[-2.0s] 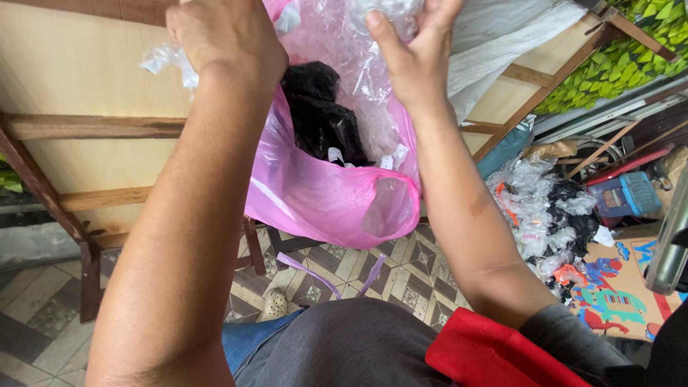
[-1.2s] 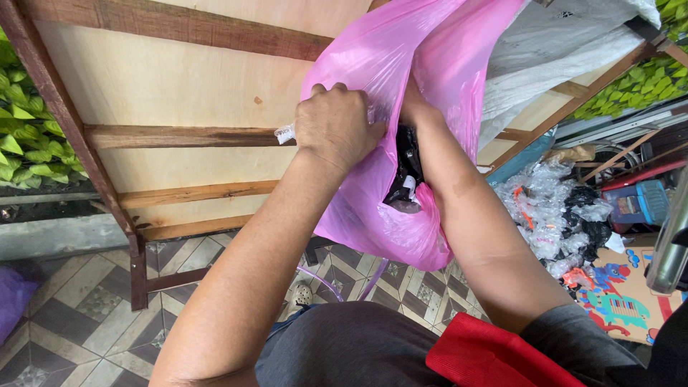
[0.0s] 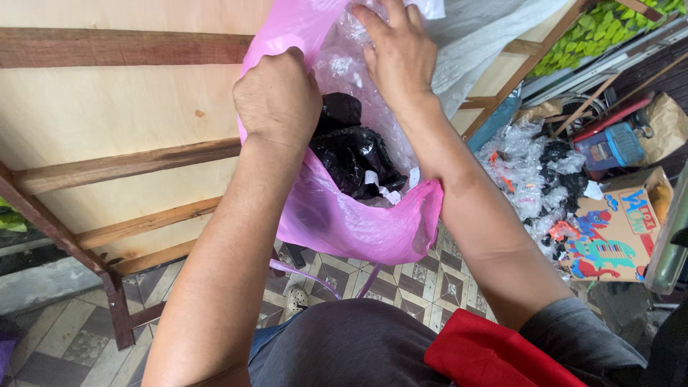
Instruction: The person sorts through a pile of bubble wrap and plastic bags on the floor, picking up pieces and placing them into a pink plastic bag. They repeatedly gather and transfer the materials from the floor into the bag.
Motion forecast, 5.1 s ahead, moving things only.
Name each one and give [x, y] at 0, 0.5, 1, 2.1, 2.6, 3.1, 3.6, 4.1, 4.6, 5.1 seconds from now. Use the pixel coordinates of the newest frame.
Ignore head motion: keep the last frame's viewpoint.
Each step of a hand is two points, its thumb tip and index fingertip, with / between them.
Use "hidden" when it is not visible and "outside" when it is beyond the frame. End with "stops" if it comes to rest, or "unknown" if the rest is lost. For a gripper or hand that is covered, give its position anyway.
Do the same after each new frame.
pink plastic bag: [349, 177] [342, 169] [336, 160] [342, 145] [331, 140] [344, 141] [344, 141] [344, 141] hidden hidden
bubble wrap wad with white label: [353, 38] [353, 61] [356, 47] hidden hidden hidden hidden hidden hidden hidden
left hand: [312, 73]/[293, 62] [310, 73]/[305, 76] [317, 77]/[308, 74] [421, 219]/[432, 212] [441, 212]/[451, 185] [420, 219]/[420, 196] [415, 212]/[415, 198] [449, 218]/[449, 208] [479, 225]/[481, 215] [491, 219]/[493, 210]
right hand: [370, 56]/[364, 15] [342, 87]/[347, 73] [370, 52]/[372, 6] [470, 199]/[463, 200] [517, 204]/[506, 179] [502, 211]/[495, 196] [482, 231]/[492, 220] [511, 247]/[519, 238] [540, 260]/[547, 252] [556, 255]/[563, 250]

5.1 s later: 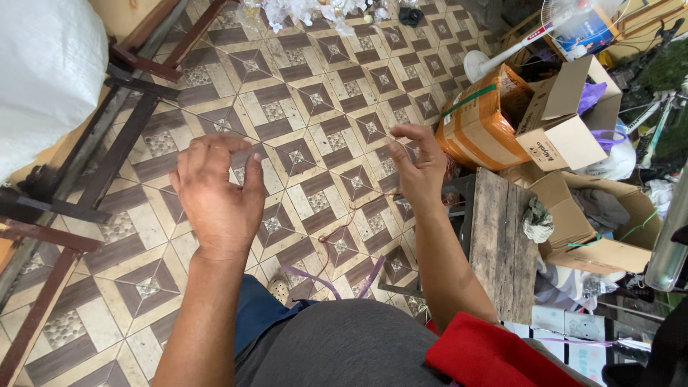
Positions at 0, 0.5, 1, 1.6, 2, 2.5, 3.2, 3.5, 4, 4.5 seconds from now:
left hand: [257, 162]/[247, 149] [306, 90]/[301, 84] [332, 44]/[329, 35] [385, 27]/[384, 17] [405, 16]/[405, 8] outside outside outside outside outside
right hand: [389, 145]/[394, 134] [422, 109]/[427, 101] [436, 82]/[440, 72] [481, 53]/[486, 42] [501, 40]/[504, 33] [505, 24]/[508, 14] [506, 8]/outside outside outside outside

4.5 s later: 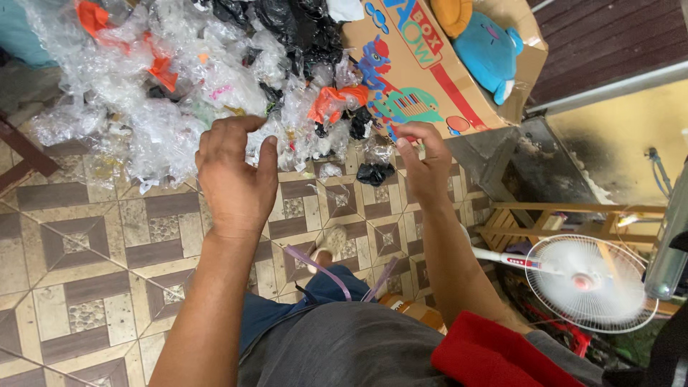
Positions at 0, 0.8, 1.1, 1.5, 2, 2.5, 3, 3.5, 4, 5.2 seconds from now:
bunch of clear plastic and bubble wrap: hidden hidden hidden hidden hidden [310, 118] [320, 130] [335, 130] [373, 119] [335, 105]
small crumpled clear plastic scrap: [330, 170] [330, 170] [330, 170] [330, 170] [330, 170] [330, 170] [330, 170] [422, 192] [403, 202] hidden
left hand: [271, 142]/[262, 125] [273, 161]/[265, 153] [271, 159]/[262, 149] [274, 160]/[261, 160] [315, 148]/[295, 143] [311, 135]/[295, 130] [324, 137]/[307, 126] [348, 128]/[331, 116] [383, 119]/[369, 108] [333, 107]/[309, 97]
right hand: [400, 141]/[400, 131] [374, 135]/[375, 124] [348, 146]/[348, 131] [322, 196]/[313, 183] [321, 218]/[305, 213] [343, 151]/[320, 141] [375, 235]/[375, 211] [387, 198]/[398, 176] [392, 217]/[378, 194] [338, 110]/[332, 104]

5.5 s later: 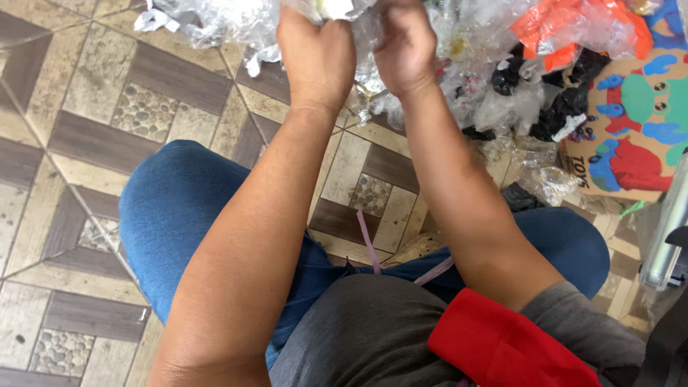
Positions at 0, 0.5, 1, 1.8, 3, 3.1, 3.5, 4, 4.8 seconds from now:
bunch of clear plastic and bubble wrap: [333, 9] outside [350, 1] outside outside outside [327, 60] [322, 55] outside
brown and white paper wrapper: [346, 62] [346, 62] [347, 100] outside outside outside outside hidden [44, 27]
left hand: [335, 19]/outside [317, 1]/outside [334, 18]/outside [306, 5]/outside outside outside [335, 51]/[337, 19] [327, 38]/[333, 13] outside
right hand: [384, 23]/[369, 20] [356, 136]/[343, 96] [357, 78]/[357, 67] outside [361, 13]/outside [372, 8]/outside [378, 11]/outside [345, 16]/outside [313, 25]/[318, 22]

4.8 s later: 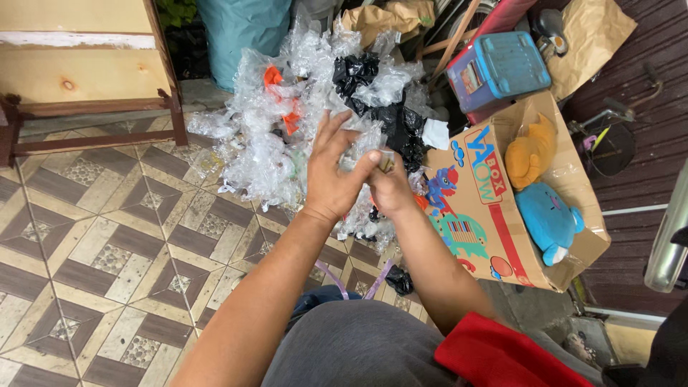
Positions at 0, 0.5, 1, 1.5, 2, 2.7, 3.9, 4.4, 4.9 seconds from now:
bunch of clear plastic and bubble wrap: [363, 145] [306, 151] [267, 144] [208, 151] [190, 172] [160, 192] [112, 209] [103, 215] [22, 235]
brown and white paper wrapper: [385, 161] [397, 149] [408, 148] [404, 139] [395, 134] [375, 138] [353, 129] [320, 130] [277, 132]
left hand: [366, 151]/[355, 141] [317, 147]/[326, 134] [287, 146]/[257, 107] [223, 137]/[208, 125] [202, 150]/[188, 140] [153, 168]/[122, 145] [109, 198]/[57, 171] [94, 205]/[50, 181] [27, 221]/outside
right hand: [361, 165]/[364, 164] [386, 149]/[386, 148] [410, 142]/[430, 107] [410, 133]/[437, 96] [403, 119]/[402, 95] [382, 126]/[392, 95] [363, 117]/[379, 79] [325, 118]/[324, 95] [278, 114]/[281, 72]

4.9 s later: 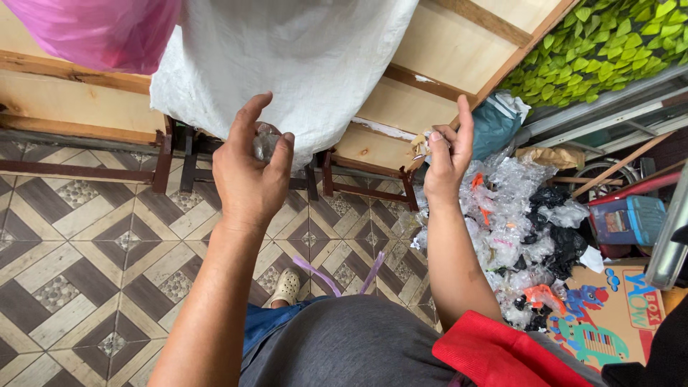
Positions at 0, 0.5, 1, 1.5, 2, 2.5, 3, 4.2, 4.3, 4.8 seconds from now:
pink plastic bag: [102, 30] [102, 30] [102, 30] outside outside outside outside outside outside outside
bunch of clear plastic and bubble wrap: [265, 145] [242, 154] outside [113, 31] [209, 11] outside outside outside outside outside
brown and white paper wrapper: [423, 146] [381, 138] [274, 88] [212, 42] [315, 60] [321, 44] outside outside outside hidden
left hand: [284, 136]/[273, 116] [252, 146]/[246, 144] outside outside outside outside outside [175, 19]/[186, 23] [172, 1]/outside outside
right hand: [432, 133]/[448, 104] [396, 125]/[391, 110] [285, 87]/[306, 21] [214, 61]/[208, 1] [313, 65]/[314, 67] [336, 48]/[338, 37] outside outside outside outside

